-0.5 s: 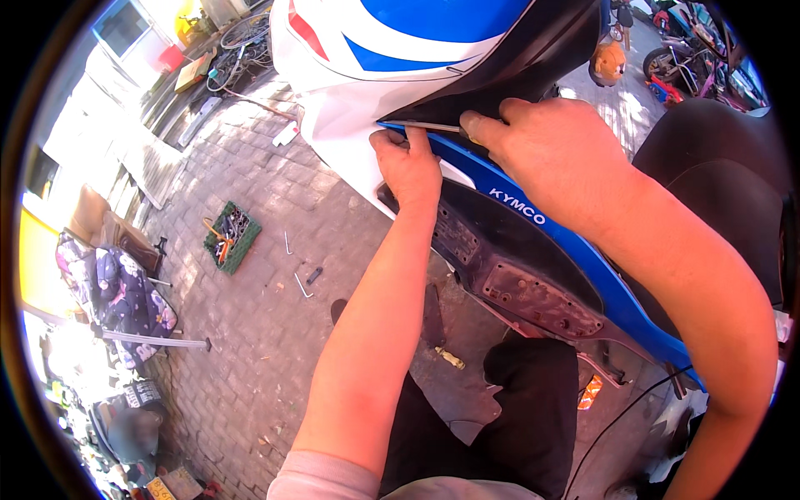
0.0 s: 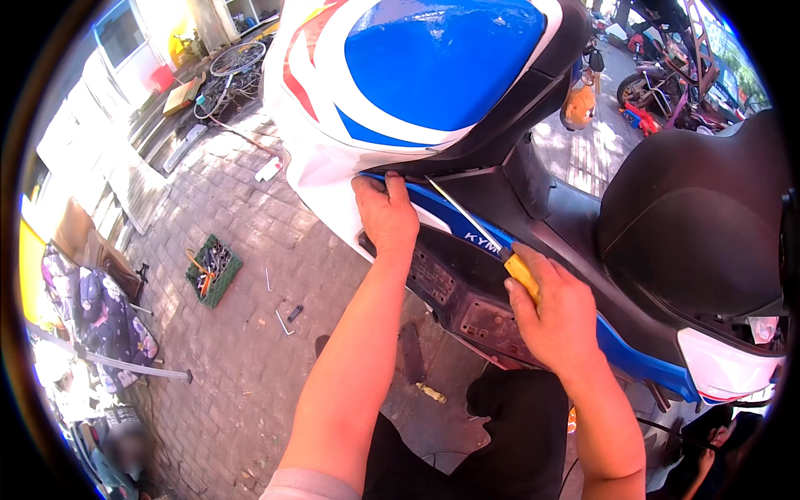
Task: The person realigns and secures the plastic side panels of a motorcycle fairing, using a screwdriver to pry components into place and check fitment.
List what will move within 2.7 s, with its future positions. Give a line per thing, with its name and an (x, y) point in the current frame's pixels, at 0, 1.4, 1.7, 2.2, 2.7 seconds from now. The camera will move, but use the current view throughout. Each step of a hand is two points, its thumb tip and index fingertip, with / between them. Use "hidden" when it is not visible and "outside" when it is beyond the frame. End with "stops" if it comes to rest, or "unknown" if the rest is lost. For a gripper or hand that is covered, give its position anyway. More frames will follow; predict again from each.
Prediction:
yellow-handled flathead screwdriver: (492, 245) (463, 267) (468, 268) (455, 271) (455, 267)
left hand: (390, 171)/(381, 187) (400, 159)/(396, 172) (404, 169)/(400, 183) (384, 253)/(377, 258) (417, 263)/(395, 260)
right hand: (513, 284)/(520, 246) (463, 292)/(448, 270) (463, 297)/(455, 273) (447, 299)/(440, 278) (444, 296)/(453, 277)

